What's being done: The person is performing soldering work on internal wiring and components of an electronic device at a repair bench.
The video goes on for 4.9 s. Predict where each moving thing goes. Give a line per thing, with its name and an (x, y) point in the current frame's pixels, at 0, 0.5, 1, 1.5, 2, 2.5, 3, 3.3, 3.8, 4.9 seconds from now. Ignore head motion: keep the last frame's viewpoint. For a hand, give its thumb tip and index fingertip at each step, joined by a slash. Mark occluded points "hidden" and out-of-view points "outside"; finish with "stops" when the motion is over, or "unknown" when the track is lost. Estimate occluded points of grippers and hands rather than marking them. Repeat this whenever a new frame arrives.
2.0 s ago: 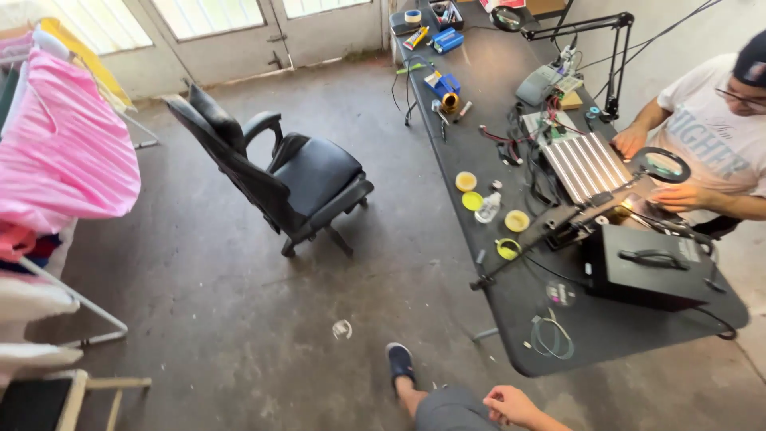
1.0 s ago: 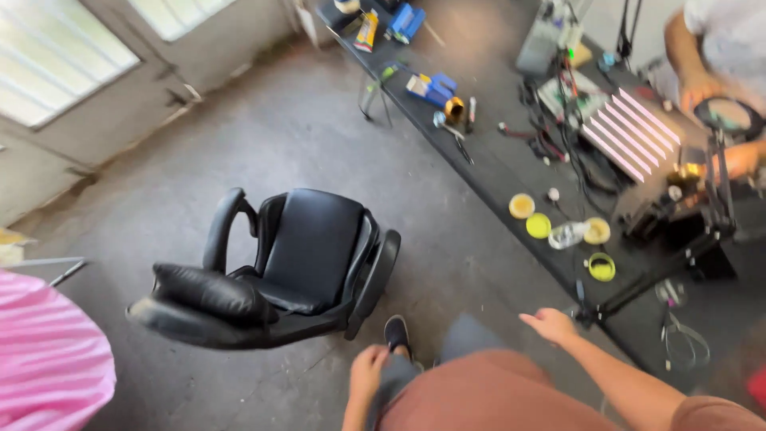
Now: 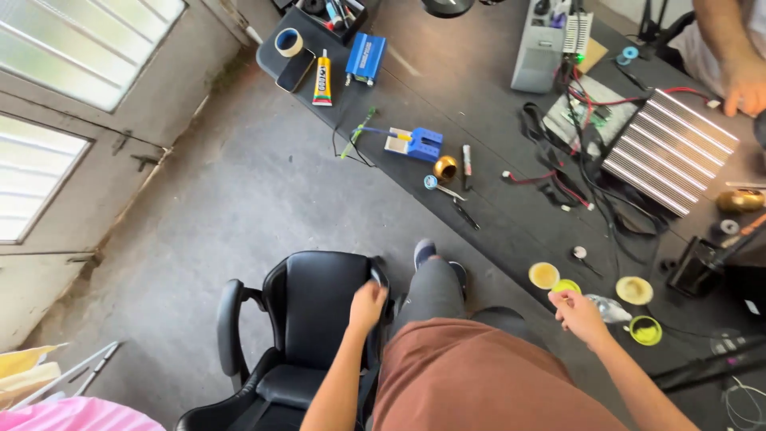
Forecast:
black office chair: (305, 347) (257, 229) hidden hidden hidden hidden (268, 264) (268, 289) (318, 282) (318, 282)
blue soldering iron stand with iron: (415, 144) (422, 147) (412, 134) (393, 95) (386, 94) stops
green toothbrush: (357, 134) (357, 134) (357, 134) (357, 134) (357, 134) (357, 134) (357, 134) (357, 134) (357, 134) (337, 193)
left hand: (384, 290)/(380, 291) (405, 134)/(410, 99) (400, 109)/(404, 85) (395, 84)/(393, 51) (393, 133)/(393, 130) (379, 137)/(380, 131) (342, 190)/(337, 192) (318, 210)/(314, 215) (267, 193)/(269, 202) (253, 195)/(250, 200)
right hand: (551, 297)/(553, 302) (495, 252)/(495, 264) (441, 233)/(439, 250) (432, 236)/(430, 249) (439, 255)/(433, 265) (461, 286)/(455, 295) (464, 279)/(461, 292) (456, 239)/(458, 250) (340, 178)/(346, 181) (335, 190)/(336, 190)

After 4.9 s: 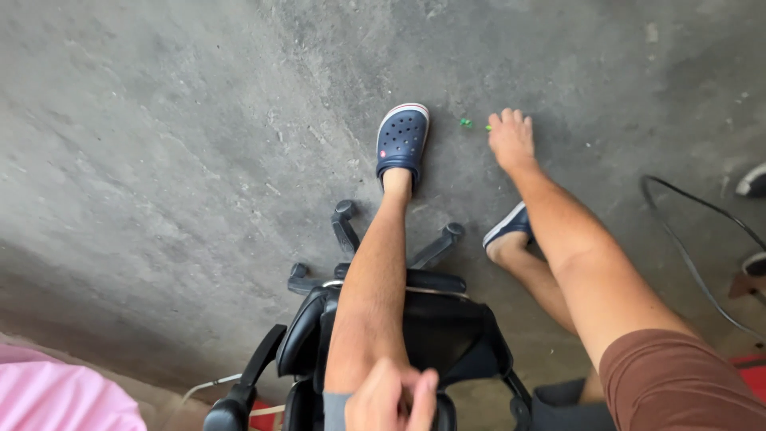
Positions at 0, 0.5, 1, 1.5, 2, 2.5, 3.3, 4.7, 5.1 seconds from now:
green toothbrush: (485, 126) outside outside outside outside outside outside stops
left hand: (432, 372)/(421, 400) outside unknown
right hand: (493, 131)/(497, 130) outside outside outside outside outside outside outside outside

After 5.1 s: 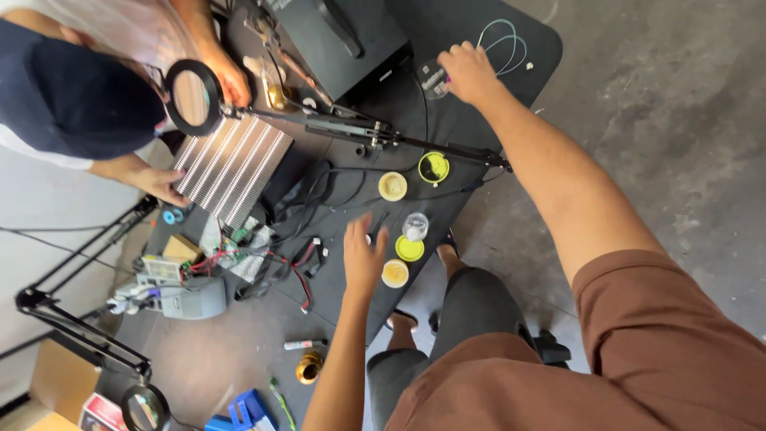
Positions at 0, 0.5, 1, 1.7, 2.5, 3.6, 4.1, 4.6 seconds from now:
small purple-capped screwdriver: (446, 80) (449, 71) (480, 117) stops
yellow tin with dark contents: (433, 166) (433, 166) (443, 164) (400, 182) (297, 368) (248, 368) stops
pale yellow flux tub: (393, 186) (393, 186) (393, 186) (389, 191) (384, 196) (287, 303) (295, 289) (261, 70)
left hand: (382, 232)/(371, 217) (409, 193)/(383, 169) (438, 168)/(444, 153) (384, 193)/(390, 170) (281, 406)/(254, 393) (228, 405)/(205, 401) (275, 416)/(268, 408) (312, 382)/(308, 374)
right hand: (445, 87)/(443, 63) (443, 72)/(443, 61) (466, 202)/(471, 201) (425, 186)/(431, 176) (400, 189)/(403, 185) (305, 298)/(311, 295) (320, 286)/(323, 282) (289, 54)/(295, 48)

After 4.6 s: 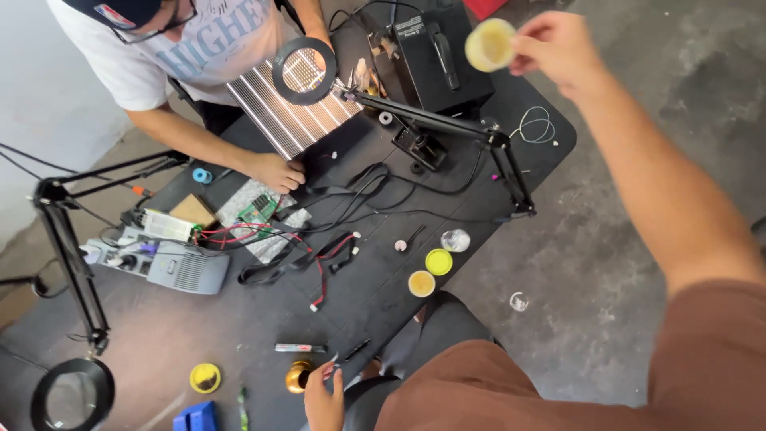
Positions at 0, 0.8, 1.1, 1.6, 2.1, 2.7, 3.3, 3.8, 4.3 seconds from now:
small tub of amber flux: (421, 284) (421, 284) (426, 282) (353, 341) (210, 357) (192, 354) stops
round brass tip cleaner: (298, 376) (298, 376) (298, 376) (298, 376) (298, 376) (301, 386) (232, 387) stops
white marker with black cap: (299, 348) (299, 348) (299, 348) (299, 348) (299, 348) (299, 348) (299, 348) (231, 347) (147, 385)
black tweezers: (354, 351) (354, 351) (354, 351) (351, 358) (347, 365) (328, 374) (254, 398) stops
silver tweezers: (327, 371) (327, 371) (327, 371) (327, 371) (327, 371) (320, 378) (257, 380) stops
small blue solder wick spool: (314, 395) (314, 395) (314, 395) (314, 395) (314, 395) (282, 404) (249, 413) (243, 412) (237, 411)
left hand: (338, 372)/(332, 364) (415, 315)/(398, 301) (437, 295)/(421, 263) (360, 346)/(339, 329) (217, 365)/(186, 359) (300, 426)/(280, 394) (231, 424)/(215, 398) (227, 361)/(230, 362) (144, 398)/(139, 394)

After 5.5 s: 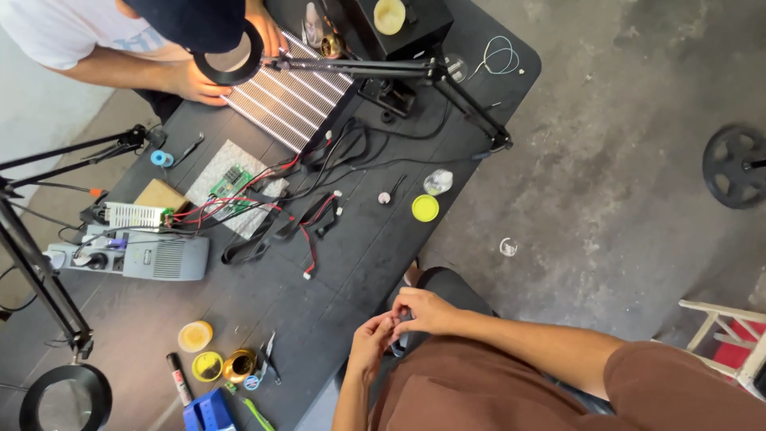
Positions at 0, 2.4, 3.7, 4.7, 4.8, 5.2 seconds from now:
left hand: (389, 318)/(395, 314) outside outside (328, 398)/(338, 398) (324, 388)/(336, 385) (345, 347)/(355, 345)
right hand: (394, 332)/(398, 318) (494, 273)/(501, 273) outside (422, 43)/(433, 33) (404, 14)/outside (386, 20)/outside

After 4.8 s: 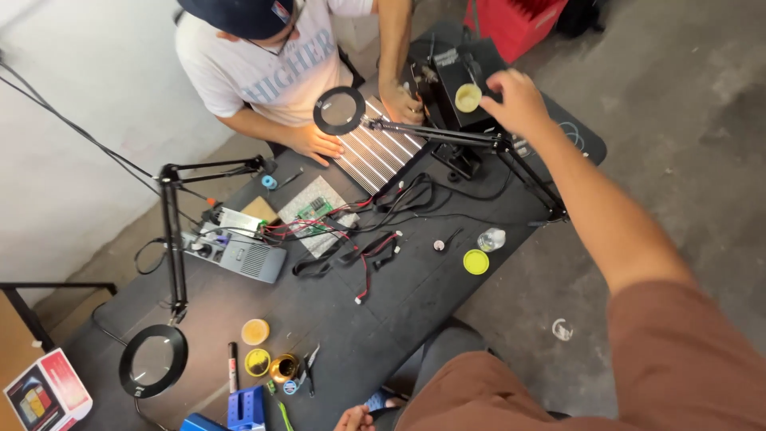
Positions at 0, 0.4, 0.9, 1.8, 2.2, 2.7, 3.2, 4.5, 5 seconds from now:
pale yellow flux tub: (468, 97) (468, 95) (503, 82) stops
left hand: (359, 408)/(370, 410) (385, 374)/(393, 376) (398, 354)/(404, 357) (393, 366)/(401, 369) (400, 349)/(407, 354) (400, 348)/(406, 353) (399, 349)/(406, 354) (398, 345)/(404, 349) (398, 341)/(405, 345)
right hand: (482, 102)/(489, 89) (467, 104)/(469, 80) (494, 88)/(512, 67) (461, 155)/(476, 141) (463, 137)/(477, 124) (450, 128)/(468, 116) (449, 126)/(468, 116) (448, 127)/(468, 116) (447, 116)/(462, 109)

